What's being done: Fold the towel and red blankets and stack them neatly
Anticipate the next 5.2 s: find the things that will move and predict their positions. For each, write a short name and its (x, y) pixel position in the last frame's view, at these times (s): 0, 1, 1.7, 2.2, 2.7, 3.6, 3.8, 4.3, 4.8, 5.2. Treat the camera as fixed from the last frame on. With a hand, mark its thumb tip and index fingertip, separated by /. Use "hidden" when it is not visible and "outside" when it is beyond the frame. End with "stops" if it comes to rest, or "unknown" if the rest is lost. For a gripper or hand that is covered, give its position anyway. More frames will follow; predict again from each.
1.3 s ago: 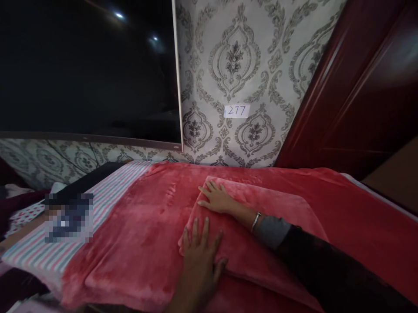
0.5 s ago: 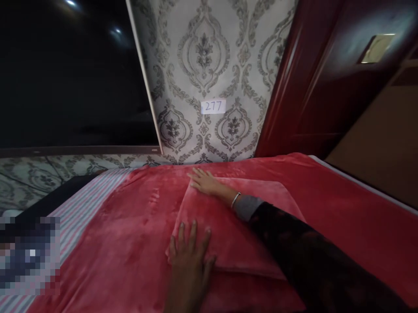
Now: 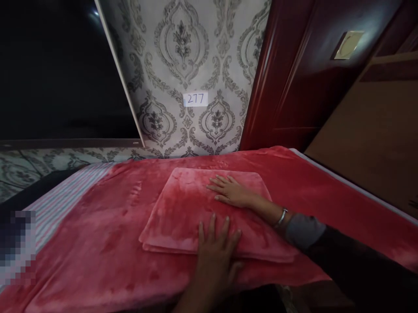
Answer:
left hand: (235, 261)/(240, 233) (230, 253)/(239, 231) (261, 206)/(265, 192) (254, 178)/(250, 172) (259, 183)/(258, 173) (225, 206)/(227, 189) (216, 219)/(217, 198) (218, 252)/(223, 226) (232, 259)/(236, 233) (237, 267)/(242, 239)
right hand: (213, 198)/(205, 186) (235, 208)/(229, 191) (244, 243)/(241, 220) (243, 246)/(242, 222) (252, 245)/(245, 223) (240, 234)/(236, 213) (244, 236)/(239, 215) (244, 243)/(237, 220) (235, 226)/(223, 211) (211, 195)/(205, 183)

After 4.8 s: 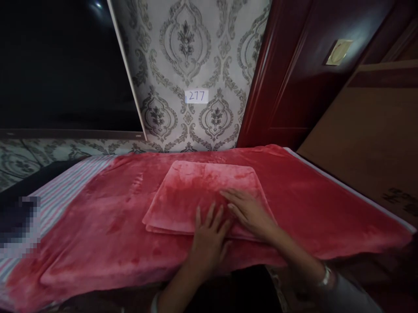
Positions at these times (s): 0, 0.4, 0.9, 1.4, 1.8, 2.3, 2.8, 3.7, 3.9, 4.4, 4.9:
left hand: (225, 239)/(230, 216) (230, 246)/(235, 223) (229, 247)/(235, 223) (207, 248)/(216, 219) (209, 247)/(216, 220) (184, 229)/(189, 206) (184, 233)/(191, 211) (187, 229)/(189, 207) (187, 228)/(188, 207) (218, 195)/(223, 185) (212, 176)/(212, 167)
right hand: (229, 210)/(220, 198) (208, 186)/(203, 175) (210, 175)/(207, 166) (186, 183)/(183, 173) (188, 174)/(187, 166) (170, 182)/(169, 172) (173, 170)/(173, 168) (223, 224)/(217, 205) (226, 225)/(219, 207) (216, 219)/(209, 202) (214, 222)/(205, 205)

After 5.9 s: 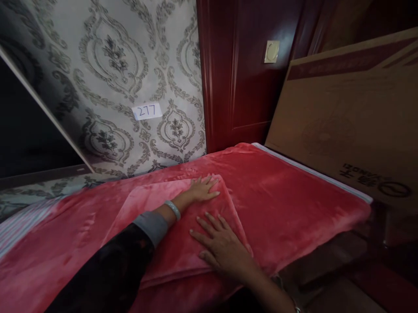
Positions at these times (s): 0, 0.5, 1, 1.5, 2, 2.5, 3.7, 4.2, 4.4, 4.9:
left hand: (219, 194)/(218, 179) (219, 182)/(215, 172) (181, 202)/(182, 189) (186, 245)/(185, 217) (187, 251)/(188, 226) (199, 290)/(201, 259) (164, 270)/(171, 239) (143, 246)/(144, 225) (144, 245)/(143, 225) (143, 249)/(142, 228)
right hand: (198, 255)/(189, 232) (198, 252)/(190, 231) (201, 250)/(191, 232) (201, 228)/(198, 208) (203, 234)/(200, 216) (216, 271)/(210, 246) (195, 246)/(190, 222) unknown

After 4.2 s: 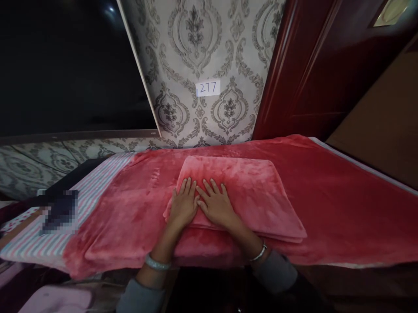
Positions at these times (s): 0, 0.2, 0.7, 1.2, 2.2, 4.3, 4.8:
folded pink-red plush blanket: (232, 193) (232, 193) (232, 193) (232, 193) (232, 193) (228, 207) (226, 206)
left hand: (195, 198)/(195, 184) (196, 198)/(194, 183) (196, 200)/(194, 185) (204, 189)/(202, 175) (191, 218)/(192, 201) (190, 164)/(186, 166) (210, 176)/(205, 168)

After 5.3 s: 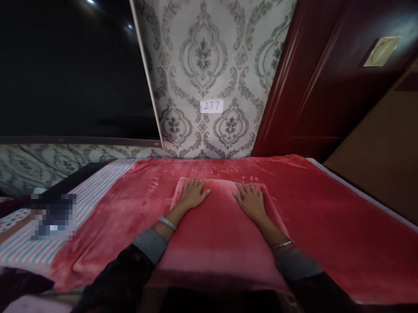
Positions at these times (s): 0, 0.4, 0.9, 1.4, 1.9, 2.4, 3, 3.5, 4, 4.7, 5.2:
left hand: (208, 189)/(204, 179) (202, 234)/(204, 216) (198, 254)/(204, 234) (197, 251)/(203, 233) (224, 261)/(228, 238) (231, 262)/(231, 242) (229, 257)/(234, 237) (259, 272)/(264, 247) (259, 270)/(264, 246) (257, 208)/(262, 199) (262, 204)/(265, 193)
right hand: (236, 194)/(236, 185) (220, 197)/(217, 185) (182, 199)/(182, 186) (182, 187)/(183, 179) (209, 211)/(204, 198) (206, 195)/(203, 183) (220, 195)/(218, 184) (236, 201)/(233, 188) (241, 184)/(239, 176) (254, 240)/(251, 220) (260, 260)/(258, 235)

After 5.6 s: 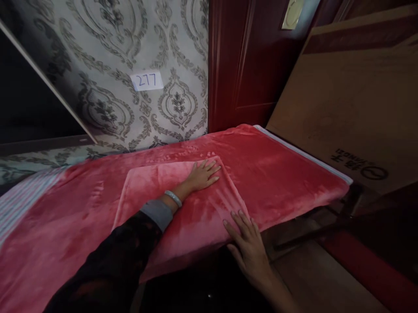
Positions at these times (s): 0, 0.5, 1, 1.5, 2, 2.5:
left hand: (218, 178)/(220, 167) (194, 179)/(199, 169) unknown
right hand: (230, 241)/(224, 222) (179, 234)/(178, 208) (197, 249)/(188, 229) (199, 261)/(190, 242) (142, 261)/(141, 226) (173, 282)/(157, 265)

